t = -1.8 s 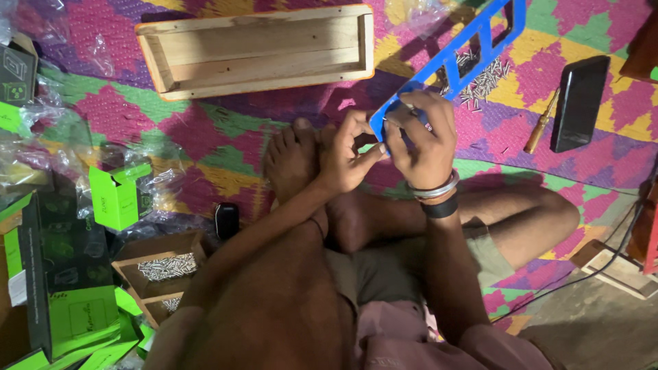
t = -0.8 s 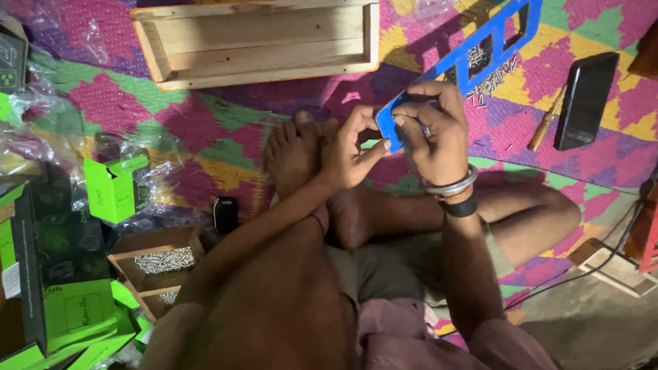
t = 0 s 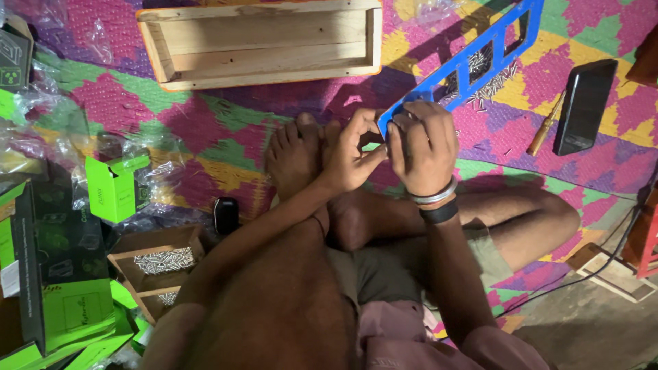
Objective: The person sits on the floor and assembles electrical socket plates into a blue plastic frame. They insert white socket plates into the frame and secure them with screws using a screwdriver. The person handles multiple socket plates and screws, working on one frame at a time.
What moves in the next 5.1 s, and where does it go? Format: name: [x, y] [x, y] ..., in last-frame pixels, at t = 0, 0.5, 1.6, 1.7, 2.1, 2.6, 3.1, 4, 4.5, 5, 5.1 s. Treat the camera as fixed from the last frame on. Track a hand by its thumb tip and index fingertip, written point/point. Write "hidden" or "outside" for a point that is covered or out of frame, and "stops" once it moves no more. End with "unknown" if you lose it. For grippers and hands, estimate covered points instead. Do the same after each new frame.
handful of small metal screws: hidden hidden [415, 131] [414, 130] [427, 133] [433, 133] [430, 130] hidden hidden hidden hidden
right hand: [392, 124]/[400, 116] [397, 111]/[403, 111] [404, 123]/[406, 116] [403, 123]/[404, 115] [406, 121]/[406, 111] [404, 126]/[403, 112] [402, 124]/[404, 113] [397, 118]/[403, 112] [400, 112]/[406, 114] [398, 122]/[403, 117] [398, 120]/[404, 117]

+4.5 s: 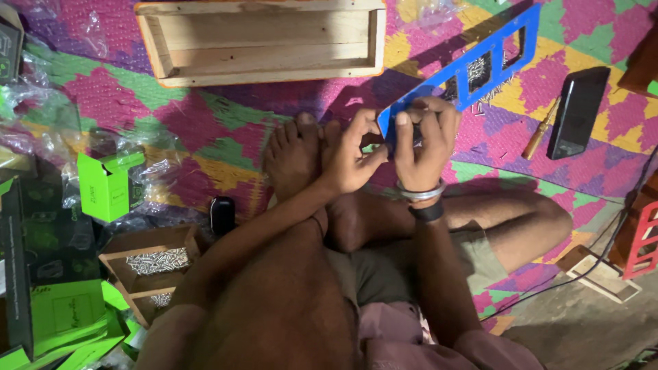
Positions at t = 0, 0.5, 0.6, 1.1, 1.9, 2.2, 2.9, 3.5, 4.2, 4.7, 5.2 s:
blue plastic frame: [462, 78] [463, 79] [463, 79] [463, 79] [463, 84] [465, 89] [465, 93] [515, 132] outside outside outside
white socket plate with pin holes: hidden hidden hidden hidden hidden hidden hidden [420, 152] [256, 117] [221, 116] [207, 113]
left hand: [388, 151]/[388, 121] [388, 151]/[388, 122] [389, 152]/[388, 122] [390, 153]/[388, 121] [389, 152]/[388, 119] [388, 152]/[388, 122] [389, 156]/[389, 124] [394, 180]/[412, 167] [294, 138]/[236, 78] [258, 125]/[185, 74] [250, 116]/[178, 71]
right hand: [400, 115]/[405, 116] [398, 124]/[403, 119] [397, 123]/[404, 120] [396, 126]/[402, 120] [397, 130]/[403, 123] [405, 112]/[415, 115] [406, 127]/[427, 119] [504, 147]/[493, 135] outside unknown

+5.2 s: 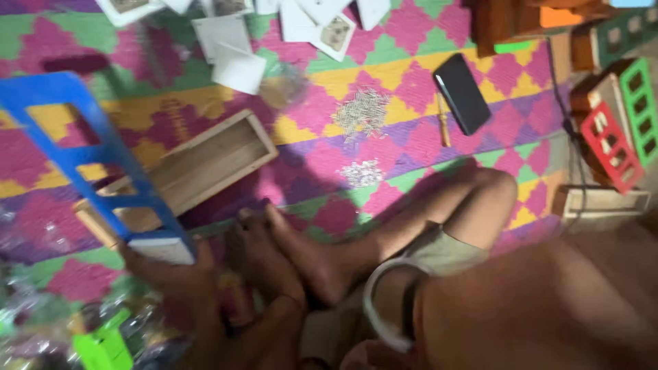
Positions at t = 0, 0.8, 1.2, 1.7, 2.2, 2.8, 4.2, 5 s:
blue plastic frame: [90, 164] [199, 156] [262, 129] [321, 150] [318, 150] [293, 160] [290, 117] [331, 150]
white socket plate with pin holes: [161, 250] [190, 223] [227, 192] [272, 192] [269, 192] hidden hidden hidden
white switch plate: hidden outside [293, 133] [300, 171] [299, 166] [273, 182] [262, 140] [314, 163]
left hand: [200, 232]/[123, 231] [215, 217]/[147, 208] [248, 205]/[193, 166] [292, 219]/[257, 156] [290, 218]/[255, 156] [291, 208]/[247, 155] [276, 173]/[239, 95] [312, 203]/[290, 133]

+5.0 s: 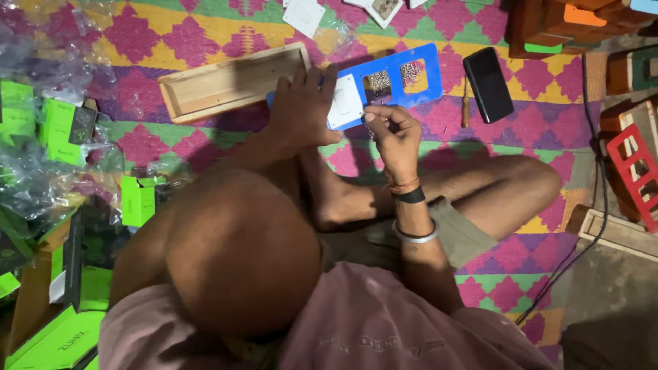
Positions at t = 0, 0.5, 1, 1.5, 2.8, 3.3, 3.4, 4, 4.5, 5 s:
blue plastic frame: [361, 92] [360, 95] [367, 89] [341, 59] hidden hidden hidden [377, 78] [351, 100] [356, 101]
white switch plate: [344, 101] [341, 103] [343, 99] [319, 67] hidden hidden hidden [358, 87] [334, 110] [336, 110]
left hand: [334, 139]/[331, 68] [332, 140]/[330, 70] [350, 132]/[341, 56] [321, 101]/[314, 44] unknown
right hand: [367, 118]/[367, 111] [362, 116]/[366, 113] [363, 113]/[366, 114] [515, 230]/[509, 225] unknown

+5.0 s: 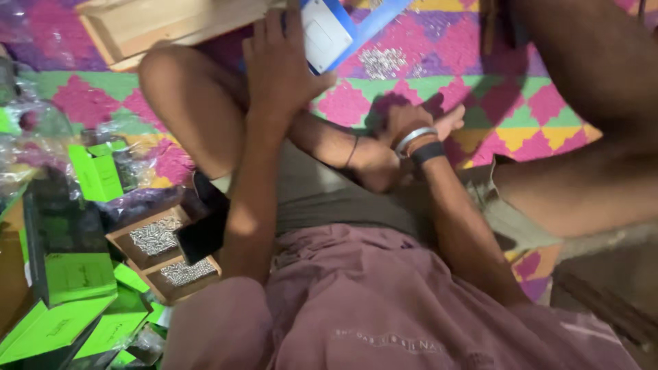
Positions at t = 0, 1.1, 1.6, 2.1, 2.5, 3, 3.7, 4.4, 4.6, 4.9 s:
blue plastic frame: [347, 21] outside [332, 6] [333, 7] [341, 11] [345, 17] [352, 24] [346, 10] stops
white switch plate: [323, 35] [325, 15] [315, 26] [316, 28] [322, 31] [326, 36] [336, 39] [329, 28] stops
left hand: [331, 74]/outside [336, 44]/outside [331, 58]/outside [334, 58]/outside [337, 60]/outside [340, 65]/outside [342, 71]/[313, 0] [339, 59]/outside stops
right hand: [375, 131]/[394, 123] [365, 116]/[379, 110] [360, 99]/[370, 102] [460, 57]/[465, 47] [440, 48]/[437, 40] [412, 58]/[411, 34] [410, 54]/[415, 39] [418, 27]/[420, 9] [400, 47]/[395, 37] [406, 48]/[405, 23]

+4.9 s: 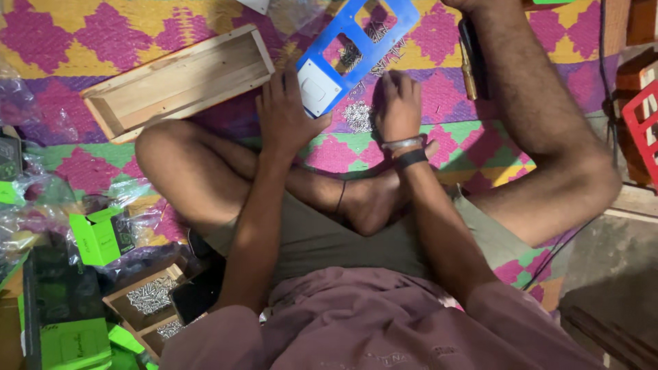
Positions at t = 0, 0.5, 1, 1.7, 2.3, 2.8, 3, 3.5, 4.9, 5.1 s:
blue plastic frame: [331, 71] [333, 72] [330, 72] [332, 72] [332, 76] [337, 78] [338, 81] [356, 91] [329, 72] [335, 73]
white switch plate: [317, 88] [317, 89] [315, 89] [316, 88] [317, 92] [323, 91] [324, 95] [340, 103] [318, 88] [323, 89]
left hand: [329, 112]/[291, 58] [329, 117]/[290, 55] [327, 115]/[288, 55] [327, 115]/[288, 59] [329, 119]/[292, 59] [331, 120]/[297, 61] [330, 126]/[301, 66] [342, 137]/[335, 79] [334, 114]/[289, 68] [338, 118]/[294, 67]
right hand: [388, 99]/[384, 79] [363, 106]/[359, 88] [353, 103]/[351, 91] [357, 101]/[353, 87] [359, 116]/[351, 98] [370, 84]/[374, 72] [391, 83]/[390, 84] [365, 91]/[363, 86] [382, 85]/[383, 77] [378, 85]/[382, 76]

